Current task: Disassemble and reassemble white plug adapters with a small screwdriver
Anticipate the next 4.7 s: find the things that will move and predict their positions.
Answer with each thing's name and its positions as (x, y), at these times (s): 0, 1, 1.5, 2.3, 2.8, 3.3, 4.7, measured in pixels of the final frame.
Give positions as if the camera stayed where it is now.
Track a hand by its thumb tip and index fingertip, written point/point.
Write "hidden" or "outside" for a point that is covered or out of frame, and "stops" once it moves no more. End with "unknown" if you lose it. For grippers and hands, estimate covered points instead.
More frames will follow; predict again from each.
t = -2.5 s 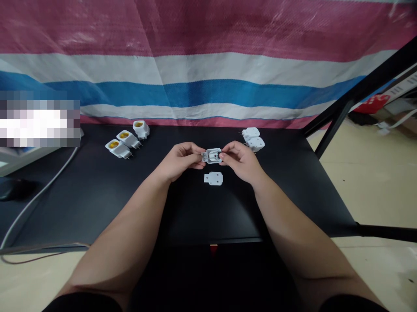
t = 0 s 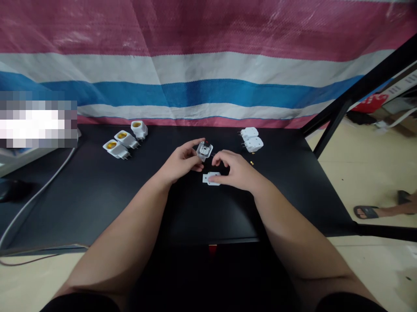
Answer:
white plug adapter body: (204, 151) (208, 168) (209, 169) (210, 167) (226, 173) (258, 157) (262, 156)
white adapter cover plate: (212, 179) (210, 165) (210, 167) (210, 163) (226, 170) (258, 155) (263, 153)
left hand: (203, 162)/(206, 140) (206, 159)/(208, 161) (209, 165)/(207, 161) (209, 165)/(209, 161) (224, 173)/(220, 167) (222, 171)/(219, 162) (219, 173)/(217, 165)
right hand: (209, 179)/(213, 167) (211, 171)/(205, 166) (210, 172)/(207, 168) (252, 165)/(250, 165) (237, 185)/(235, 166) (263, 162)/(259, 150) (262, 173)/(258, 168)

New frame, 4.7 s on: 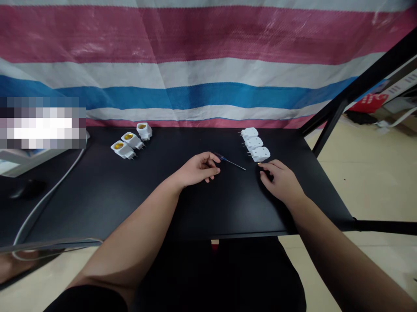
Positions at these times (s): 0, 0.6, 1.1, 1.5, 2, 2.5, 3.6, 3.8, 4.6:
white plug adapter with yellow socket: (145, 131) (166, 139) (181, 145) (192, 149) (209, 160) (215, 164) (222, 169) stops
small purple-handled screwdriver: (228, 160) (228, 160) (222, 158) (221, 158) (229, 147) (220, 142) (226, 149) (223, 149) (221, 154)
left hand: (221, 171)/(219, 163) (166, 132)/(163, 124) (177, 138)/(182, 131) (193, 152)/(197, 143) (212, 168)/(206, 154) (216, 175)/(217, 159) (219, 182)/(222, 167) stops
right hand: (262, 171)/(258, 166) (253, 176)/(247, 175) (223, 161)/(217, 156) (222, 161)/(216, 154) (228, 145)/(230, 138) (221, 141)/(222, 123) (225, 152)/(227, 141) (224, 152)/(221, 139) (224, 153)/(221, 146)

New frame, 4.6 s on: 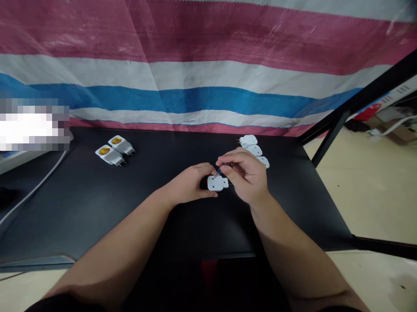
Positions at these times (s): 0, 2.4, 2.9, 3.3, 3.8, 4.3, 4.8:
small purple-handled screwdriver: (218, 171) (221, 167) (222, 167) (223, 166) (213, 157) (216, 168) (216, 173)
left hand: (218, 195)/(221, 179) (217, 180)/(212, 182) (217, 180)/(215, 181) (216, 179)/(212, 181) (214, 181)/(208, 177) (219, 199)/(216, 182) (214, 195)/(216, 186)

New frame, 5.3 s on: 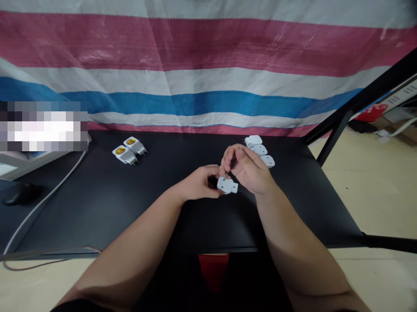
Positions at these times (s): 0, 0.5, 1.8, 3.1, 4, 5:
small purple-handled screwdriver: (229, 169) (231, 166) (236, 166) (241, 158) (230, 166) (231, 167)
left hand: (224, 194)/(227, 185) (224, 195)/(226, 186) (225, 195)/(227, 187) (222, 191)/(227, 179) (225, 191)/(226, 176) (171, 294)/(183, 294)
right hand: (233, 151)/(228, 162) (234, 150)/(227, 162) (242, 148)/(232, 159) (258, 137)/(241, 152) (238, 152)/(229, 163) (240, 153)/(229, 165)

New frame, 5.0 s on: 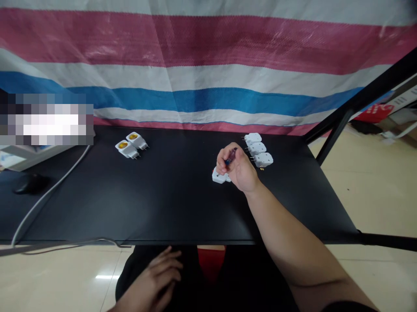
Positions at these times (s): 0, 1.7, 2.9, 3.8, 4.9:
left hand: (169, 282)/(181, 283) (233, 302)/(228, 305) (223, 188)/(221, 178) stops
right hand: (238, 147)/(227, 160) (237, 150)/(223, 165) (225, 158)/(216, 162) (231, 153)/(221, 157) (228, 159)/(227, 161)

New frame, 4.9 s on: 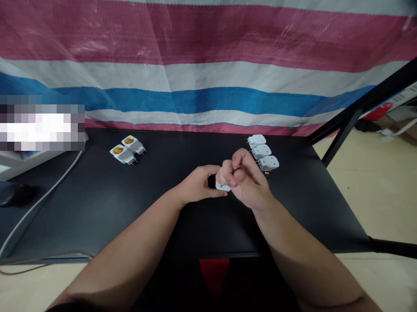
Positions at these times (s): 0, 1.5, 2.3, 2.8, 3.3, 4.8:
white plug adapter with yellow socket: (223, 185) (221, 177) stops
left hand: (228, 195)/(225, 184) (224, 190)/(227, 173) stops
right hand: (236, 168)/(234, 169) (245, 152)/(248, 154) (254, 146)/(244, 148) (253, 146)/(238, 154) (252, 145)/(242, 158) (259, 146)/(246, 163)

